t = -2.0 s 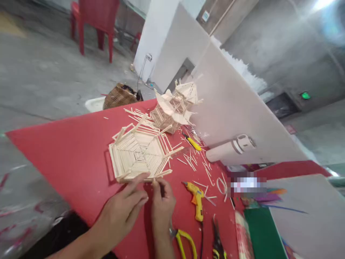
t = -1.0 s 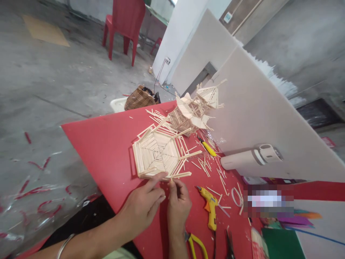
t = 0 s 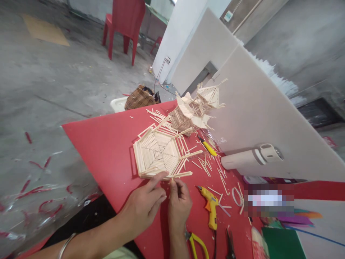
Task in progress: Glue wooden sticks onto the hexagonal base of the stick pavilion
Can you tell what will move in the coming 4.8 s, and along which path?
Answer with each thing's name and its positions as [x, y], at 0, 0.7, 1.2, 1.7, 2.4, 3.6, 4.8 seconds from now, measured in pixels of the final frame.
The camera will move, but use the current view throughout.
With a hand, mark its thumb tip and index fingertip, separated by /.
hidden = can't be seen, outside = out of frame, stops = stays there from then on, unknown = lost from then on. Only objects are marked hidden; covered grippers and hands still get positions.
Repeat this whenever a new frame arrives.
yellow hot glue gun: [210, 199] [210, 199] [210, 199] [210, 199] [210, 199] [242, 230] [200, 198]
short wooden stick: [168, 179] [168, 179] [167, 179] [168, 179] [167, 179] [165, 210] [171, 186]
left hand: [160, 195]/[162, 203] [160, 196]/[162, 203] [160, 196]/[163, 203] [160, 195]/[162, 204] [159, 195]/[162, 201] [171, 221]/[163, 208] [162, 191]/[166, 195]
right hand: [173, 182]/[170, 182] [174, 182]/[170, 183] [173, 182]/[170, 182] [173, 182]/[170, 182] [177, 184]/[172, 186] [236, 252]/[232, 239] [179, 183]/[171, 185]

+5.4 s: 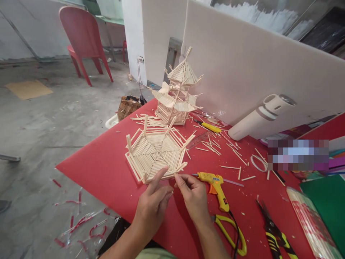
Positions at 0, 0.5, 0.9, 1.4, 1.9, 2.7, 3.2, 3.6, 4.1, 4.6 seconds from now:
yellow hot glue gun: [215, 182] [215, 182] [215, 182] [215, 182] [213, 181] [220, 180] [206, 181] [203, 183] [203, 185] [203, 186]
short wooden stick: [175, 185] [174, 185] [175, 184] hidden hidden [177, 175] [177, 176] stops
left hand: [166, 191]/[172, 194] [166, 192]/[172, 195] [165, 193]/[172, 197] [164, 193]/[170, 196] [169, 197]/[168, 194] [182, 177]/[177, 179] [179, 179]/[177, 179] stops
right hand: [177, 176]/[174, 182] [177, 176]/[174, 182] [177, 176]/[174, 183] [178, 177]/[176, 181] [218, 189]/[218, 181] [220, 196]/[220, 188] [208, 191]/[207, 182] [204, 192]/[204, 185] [205, 196]/[203, 189] [205, 196]/[204, 189]

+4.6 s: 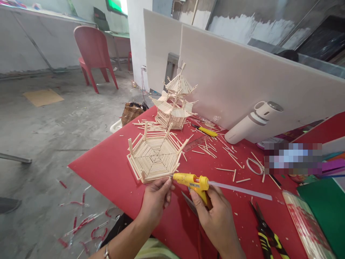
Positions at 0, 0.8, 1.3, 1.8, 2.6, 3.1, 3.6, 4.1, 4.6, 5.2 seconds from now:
yellow hot glue gun: [195, 184] [194, 183] [196, 184] [196, 185] [195, 184] [197, 185] [199, 185] [198, 186] [218, 184] [216, 184]
left hand: [173, 178]/[172, 181] [174, 178]/[172, 180] [174, 179]/[172, 181] [173, 179]/[172, 183] [173, 178]/[172, 182] [173, 178]/[173, 183] [173, 178]/[174, 181] [173, 179]/[174, 183] [173, 177]/[174, 180] [172, 176]/[170, 187]
right hand: [195, 192]/[195, 187] [195, 192]/[196, 186] [196, 193]/[196, 187] [196, 193]/[196, 188] [196, 194]/[196, 189] [196, 194]/[198, 192] [199, 195]/[199, 191] [197, 194]/[198, 191] [224, 184]/[219, 195] [176, 184]/[173, 180]

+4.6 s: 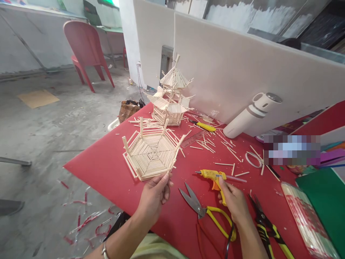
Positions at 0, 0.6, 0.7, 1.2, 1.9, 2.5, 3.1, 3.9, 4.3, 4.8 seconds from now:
left hand: [171, 174]/[172, 177] [169, 173]/[167, 184] [169, 173]/[167, 185] [167, 172]/[167, 184] [167, 172]/[168, 185] [166, 171]/[168, 185] [164, 168]/[168, 179] stops
right hand: [222, 179]/[217, 190] [173, 180]/[170, 177] [175, 180]/[171, 176] [176, 178]/[169, 175] [175, 177]/[169, 173] [174, 176]/[170, 173] stops

